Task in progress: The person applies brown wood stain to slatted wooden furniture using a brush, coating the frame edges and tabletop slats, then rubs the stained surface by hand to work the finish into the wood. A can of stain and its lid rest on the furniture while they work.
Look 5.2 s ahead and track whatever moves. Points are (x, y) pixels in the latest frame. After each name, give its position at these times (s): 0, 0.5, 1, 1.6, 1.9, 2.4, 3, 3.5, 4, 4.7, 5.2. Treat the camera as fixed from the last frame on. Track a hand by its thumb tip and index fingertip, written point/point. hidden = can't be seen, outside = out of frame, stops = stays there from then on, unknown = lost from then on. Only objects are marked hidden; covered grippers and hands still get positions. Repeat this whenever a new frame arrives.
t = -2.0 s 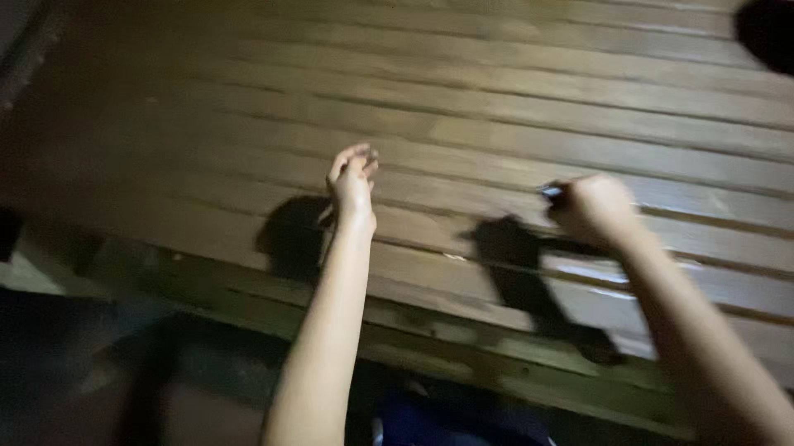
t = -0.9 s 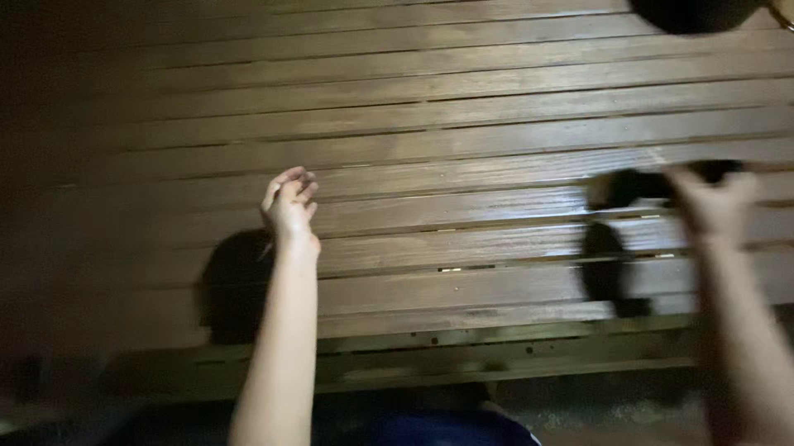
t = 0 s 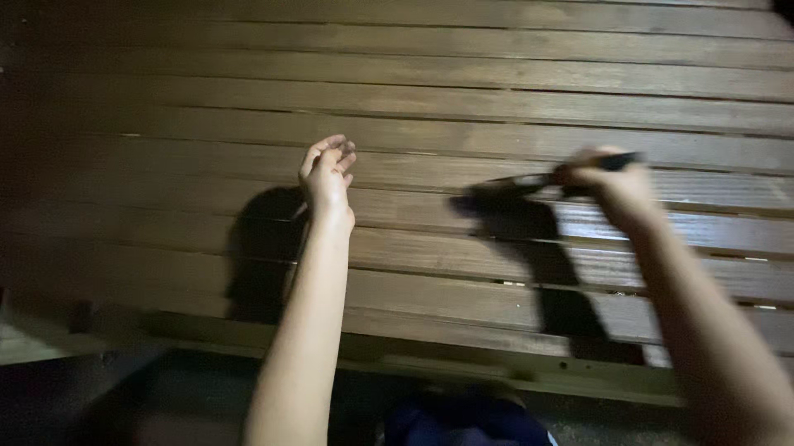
paintbrush with black handle: (552, 180) (468, 179) (538, 178) (652, 186) (463, 180) (555, 127) (435, 133) (439, 133) (538, 117) (424, 120) (419, 144)
left hand: (337, 152)/(341, 140) (356, 143)/(360, 131) (356, 153)/(360, 141) (364, 143)/(369, 132) (359, 141)/(363, 130) (329, 147)/(332, 137) (293, 137)/(299, 128) (300, 141)/(304, 130) (303, 136)/(307, 127) (255, 144)/(261, 136) (267, 145)/(272, 135)
right hand: (577, 174)/(575, 169) (494, 175)/(498, 172) (557, 171)/(557, 165) (678, 175)/(675, 176) (488, 183)/(490, 176) (574, 108)/(575, 108) (453, 121)/(454, 119) (453, 129)/(453, 120) (538, 100)/(534, 100) (454, 55)/(440, 68) (414, 115)/(418, 128)

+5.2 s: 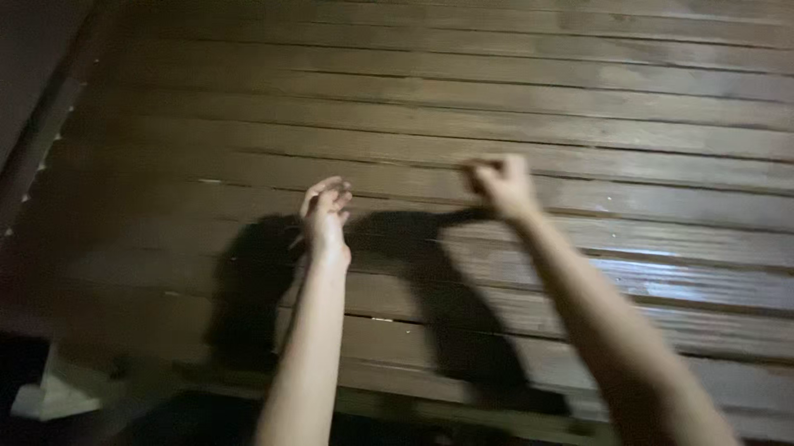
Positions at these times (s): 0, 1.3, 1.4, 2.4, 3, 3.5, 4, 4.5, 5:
paintbrush with black handle: (484, 193) (370, 169) (306, 164) (280, 141) (235, 144) (356, 141) (231, 142) (265, 161) (308, 170)
left hand: (333, 191)/(337, 182) (233, 174)/(240, 164) (182, 185)/(190, 175) (123, 189)/(135, 178) (108, 202)/(116, 194) (113, 185)/(123, 178) (99, 188)/(110, 180) (103, 192)/(110, 182) (125, 191)/(133, 182)
right hand: (483, 165)/(482, 177) (365, 119)/(368, 139) (297, 127)/(300, 146) (307, 87)/(305, 98) (226, 99)/(242, 102) (353, 81)/(362, 80) (239, 85)/(250, 94) (293, 106)/(291, 112) (323, 111)/(326, 127)

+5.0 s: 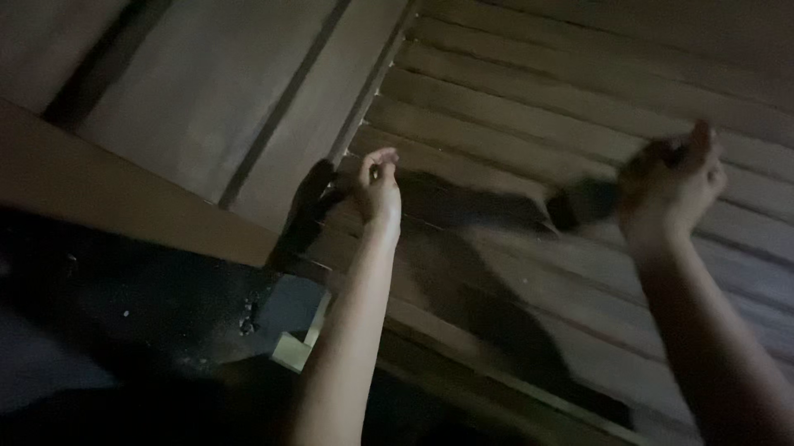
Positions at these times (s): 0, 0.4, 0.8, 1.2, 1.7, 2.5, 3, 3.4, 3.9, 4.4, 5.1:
paintbrush with black handle: (614, 195) (515, 211) outside (621, 302) outside (646, 277) (622, 289) (593, 278) outside outside outside
left hand: (388, 162)/(395, 154) (400, 157)/(407, 152) (471, 169)/(481, 166) (480, 183)/(490, 176) (513, 179)/(526, 174) (490, 177)/(503, 172) (484, 173)/(493, 165) (501, 171)/(514, 159) (679, 222)/(697, 214) (735, 246)/(753, 235) (744, 273)/(762, 264)
right hand: (693, 136)/(669, 153) (567, 166)/(567, 168) outside (637, 272)/(632, 271) outside (768, 230)/(719, 263) (623, 268)/(624, 270) (637, 237)/(626, 256) outside outside outside

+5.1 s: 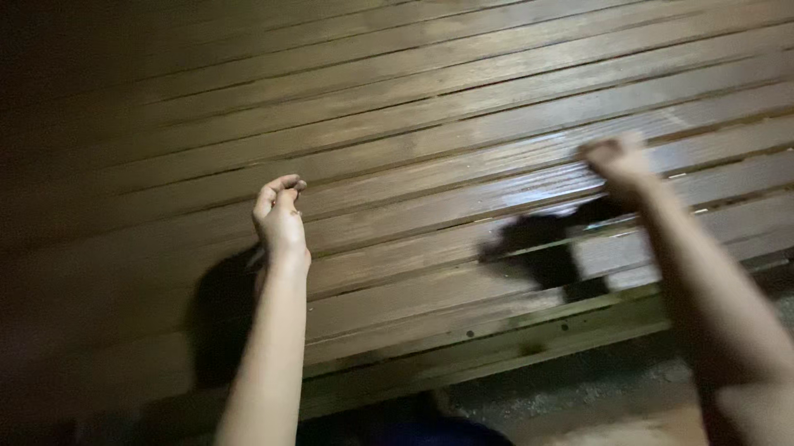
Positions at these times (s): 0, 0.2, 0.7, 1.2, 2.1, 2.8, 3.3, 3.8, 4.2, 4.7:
paintbrush with black handle: (610, 192) (447, 227) (518, 208) (355, 250) (206, 286) (315, 239) (202, 247) (109, 291) (114, 262) (147, 280)
left hand: (292, 192)/(296, 180) (284, 193)/(287, 180) (223, 217)/(227, 205) (140, 262)/(145, 248) (54, 324)/(53, 311) (131, 255)/(141, 246) (33, 310)/(42, 301) outside outside outside
right hand: (581, 153)/(579, 161) (444, 201)/(446, 209) (525, 147)/(519, 175) (295, 247)/(316, 260) (103, 304)/(157, 307) (269, 203)/(288, 219) (177, 196)/(196, 208) (76, 248)/(88, 261) (119, 207)/(116, 228) (133, 253)/(145, 244)

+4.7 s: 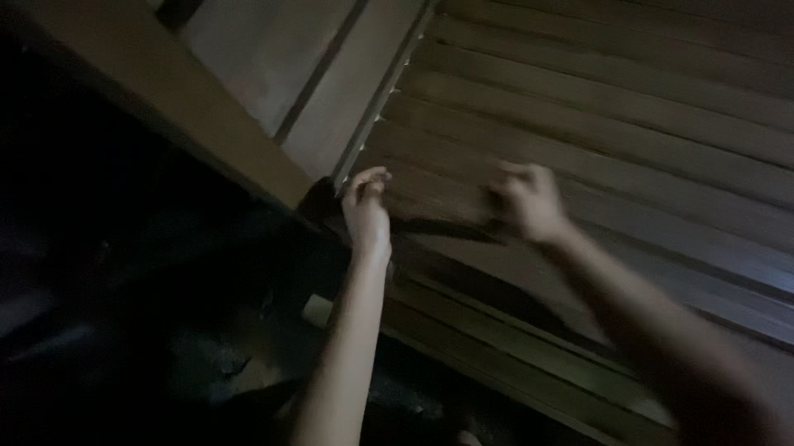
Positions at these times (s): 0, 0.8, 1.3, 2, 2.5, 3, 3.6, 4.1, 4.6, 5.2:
paintbrush with black handle: (499, 211) (783, 346) outside outside outside outside outside outside outside outside
left hand: (375, 177)/(383, 170) (555, 197)/(564, 186) (722, 256)/(730, 244) outside outside outside outside outside outside outside
right hand: (516, 181)/(515, 176) outside outside outside outside outside outside outside outside outside

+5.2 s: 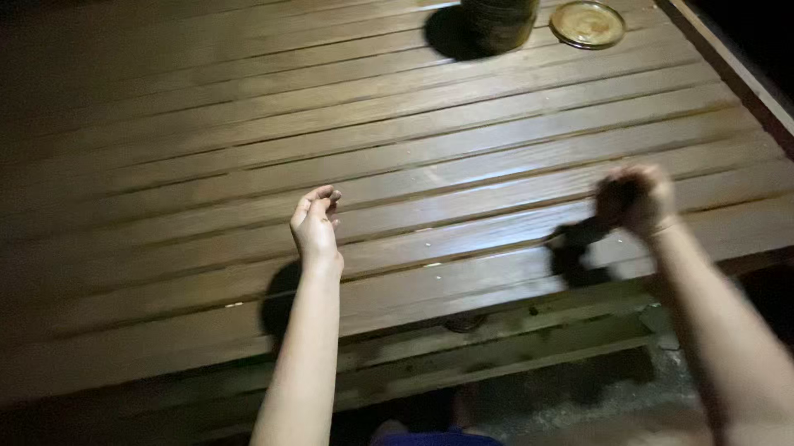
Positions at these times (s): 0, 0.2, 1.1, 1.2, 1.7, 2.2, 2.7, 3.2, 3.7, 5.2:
paintbrush with black handle: (599, 219) (637, 211) (650, 219) (598, 234) (635, 216) (678, 226) (697, 221) (669, 197) (503, 201) (780, 133)
left hand: (324, 199)/(329, 188) (329, 205)/(332, 193) (337, 184)/(341, 172) (356, 173)/(361, 162) (442, 152)/(447, 142) (484, 148)/(487, 137) (469, 156)/(471, 145) (421, 177)/(422, 167) (364, 189)/(364, 177) (437, 166)/(438, 155)
right hand: (639, 166)/(630, 174) (632, 155)/(633, 176) (651, 163)/(640, 182) (575, 180)/(561, 180) (672, 174)/(659, 193) (629, 211)/(627, 210) (737, 158)/(731, 169) (622, 168)/(627, 171) (515, 170)/(520, 154) (785, 110)/(780, 120)

